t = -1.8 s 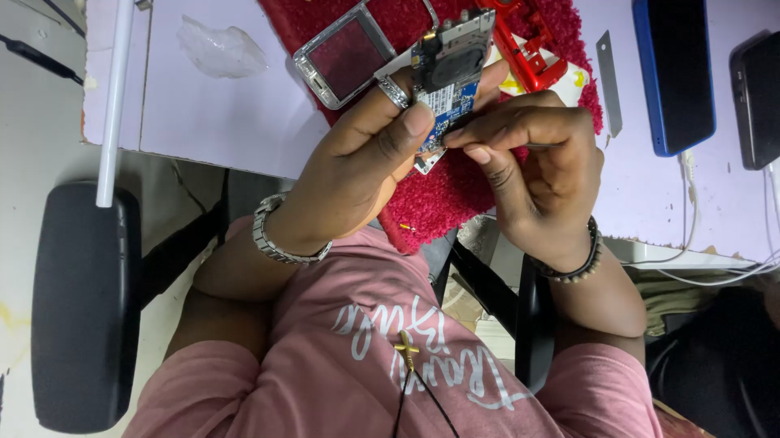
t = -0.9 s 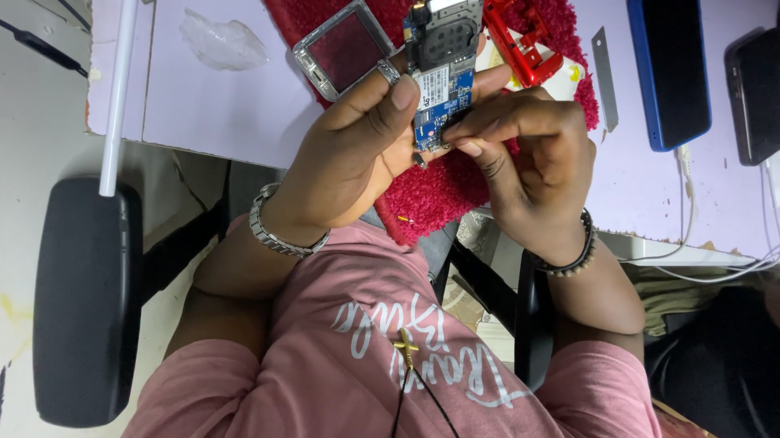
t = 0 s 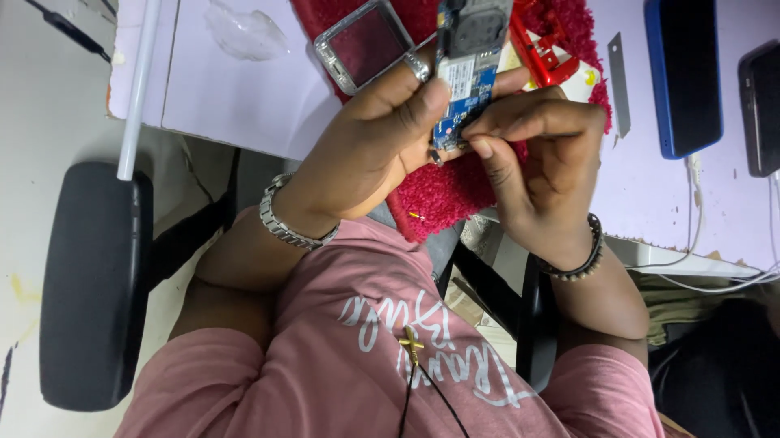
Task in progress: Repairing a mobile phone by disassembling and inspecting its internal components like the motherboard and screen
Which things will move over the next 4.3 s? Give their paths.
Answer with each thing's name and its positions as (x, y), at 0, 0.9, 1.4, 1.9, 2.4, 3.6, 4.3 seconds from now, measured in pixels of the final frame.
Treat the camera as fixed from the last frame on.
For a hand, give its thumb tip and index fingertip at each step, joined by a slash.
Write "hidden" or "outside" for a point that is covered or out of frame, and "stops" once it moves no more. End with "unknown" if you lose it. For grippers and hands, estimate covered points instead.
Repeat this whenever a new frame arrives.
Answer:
blue phone motherboard: (467, 71) (444, 64) (427, 55) (420, 54) (413, 50) (421, 36) (419, 37)
thin metal needle: hidden (476, 131) (482, 132) (486, 125) (464, 131) (453, 129) (451, 131)
left hand: (445, 89)/(505, 59) (446, 94)/(479, 31) (440, 94)/(463, 22) (432, 88)/(458, 21) (425, 86)/(449, 9) (439, 102)/(457, 19) (441, 101)/(446, 7)
right hand: (484, 138)/(524, 131) (492, 132)/(522, 138) (504, 136)/(535, 139) (513, 136)/(527, 148) (488, 139)/(497, 161) (472, 147)/(468, 137) (466, 153)/(465, 142)

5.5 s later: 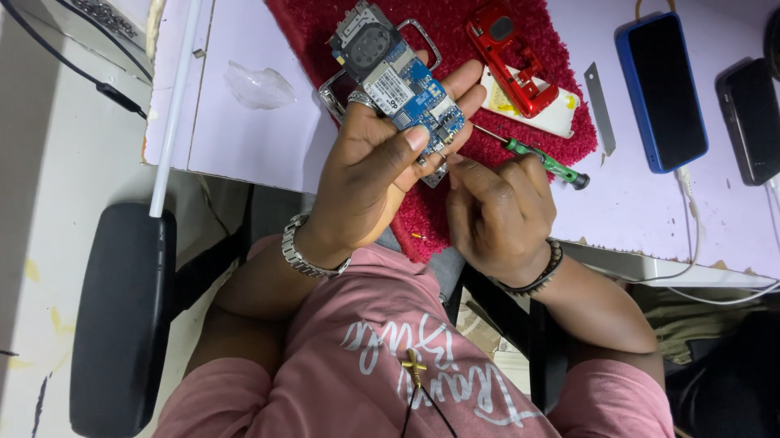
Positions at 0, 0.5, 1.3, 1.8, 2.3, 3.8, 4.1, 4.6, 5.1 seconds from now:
blue phone motherboard: (396, 85) (403, 83) (402, 81) (399, 79) (403, 80) (399, 76) (394, 76) (420, 92) (490, 140)
thin metal needle: (442, 156) (450, 159) (443, 162) (439, 160) (443, 156) (441, 153) (425, 176) hidden hidden
left hand: (423, 134)/(432, 67) (428, 136)/(436, 67) (426, 134)/(436, 69) (426, 130)/(433, 72) (429, 130)/(443, 71) (422, 129)/(422, 59) (418, 127)/(420, 56) (429, 134)/(448, 82) (462, 212)/(444, 134)
right hand: (459, 171)/(460, 166) (463, 176)/(466, 170) (455, 179)/(459, 168) (452, 181)/(455, 170) (456, 174)/(461, 165) (453, 178)/(457, 167) (447, 190)/(437, 178) (461, 162)/(486, 133) (535, 186)/(539, 167)

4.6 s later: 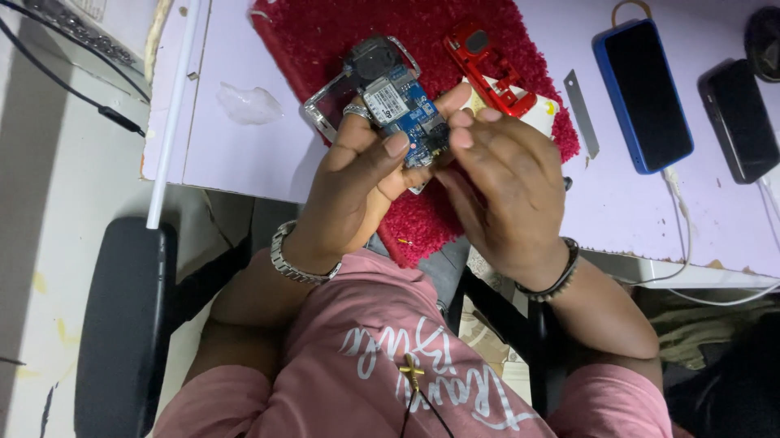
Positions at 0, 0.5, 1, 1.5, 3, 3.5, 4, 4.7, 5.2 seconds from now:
blue phone motherboard: (396, 102) (461, 145) (467, 205) (460, 236) (408, 203) (395, 172) (402, 177) stops
left hand: (404, 141)/(423, 92) (431, 212)/(426, 142) (472, 242)/(471, 176) (478, 303)/(489, 182) (431, 208)/(395, 196) (412, 185)/(406, 191) (409, 185)/(404, 197) (410, 197)/(400, 204) (413, 204)/(392, 203)
right hand: (440, 168)/(460, 139) (507, 188)/(508, 169) (481, 223)/(499, 200) (483, 249)/(500, 234) (467, 256)/(496, 264) (466, 239)/(493, 253) (459, 244)/(484, 263) (451, 228)/(487, 246) (452, 229)/(486, 246)

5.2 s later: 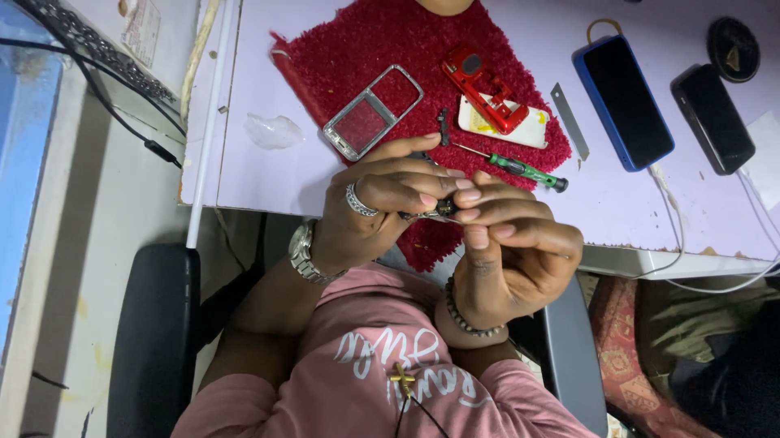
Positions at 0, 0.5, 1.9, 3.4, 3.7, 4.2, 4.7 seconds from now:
blue phone motherboard: (427, 189) (432, 185) (426, 184) (414, 176) stops
left hand: (438, 207)/(421, 207) (433, 204)/(438, 209) (428, 200)/(431, 208) (417, 204)/(424, 213) (412, 203)/(419, 212) (390, 213)/(419, 218) (389, 207)/(425, 214)
right hand: (477, 225)/(508, 238) (476, 229)/(504, 251) (474, 227)/(500, 247) (456, 232)/(475, 250) (446, 235)/(462, 258) (457, 237)/(479, 255) (448, 234)/(465, 257)

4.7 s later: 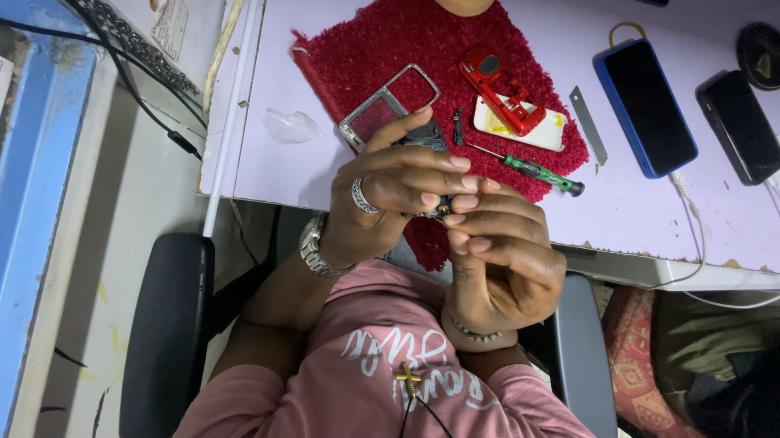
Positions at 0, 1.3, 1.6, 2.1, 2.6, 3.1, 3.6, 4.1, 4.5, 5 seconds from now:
left hand: (401, 201)/(436, 210) (415, 198)/(434, 203) (419, 198)/(435, 201) (427, 201)/(439, 205) (427, 207)/(439, 206) (429, 203)/(438, 206) stops
right hand: (459, 231)/(475, 254) (475, 227)/(490, 247) (470, 227)/(477, 246) (470, 223)/(489, 243) (469, 226)/(498, 243) (468, 229)/(492, 253) (472, 235)/(502, 255) (472, 233)/(497, 261) (461, 238)/(470, 265) (464, 230)/(481, 256)

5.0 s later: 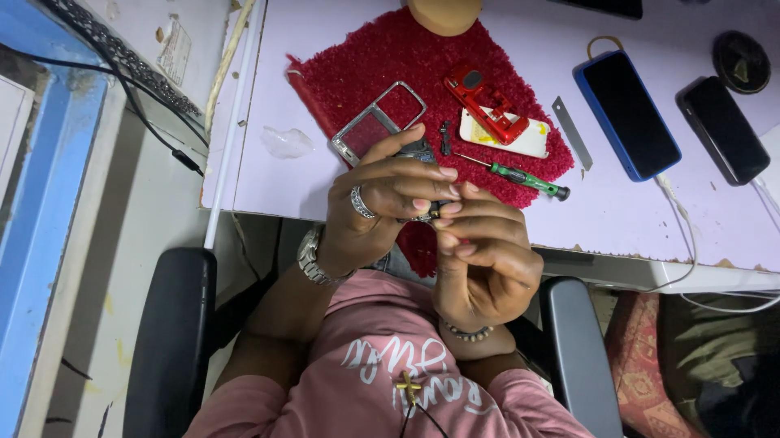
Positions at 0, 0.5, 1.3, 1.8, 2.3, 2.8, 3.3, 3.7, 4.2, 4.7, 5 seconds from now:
blue phone motherboard: (422, 180) (422, 182) (420, 204) (417, 200) (409, 187) (409, 187) (391, 159) (388, 162) (386, 159) (384, 158) (396, 172)
thin metal needle: hidden hidden hidden hidden hidden hidden (444, 214) (434, 221) (427, 216) (427, 215) hidden
left hand: (419, 208)/(422, 215) (399, 207)/(424, 220) (422, 205)/(411, 206) (423, 203)/(413, 204) (412, 201)/(415, 207) (417, 197)/(403, 202) (411, 198)/(412, 198) (404, 204)/(411, 199) (398, 201)/(413, 194) (401, 201)/(413, 199) (404, 190)/(412, 192)
right hand: (449, 234)/(465, 258) (450, 238)/(463, 257) (461, 240)/(469, 255) (451, 237)/(468, 256) (452, 237)/(464, 256) (451, 238)/(464, 254) (467, 235)/(483, 255) (456, 239)/(472, 255) (448, 235)/(460, 247) (446, 233)/(463, 255) (445, 224)/(456, 243)

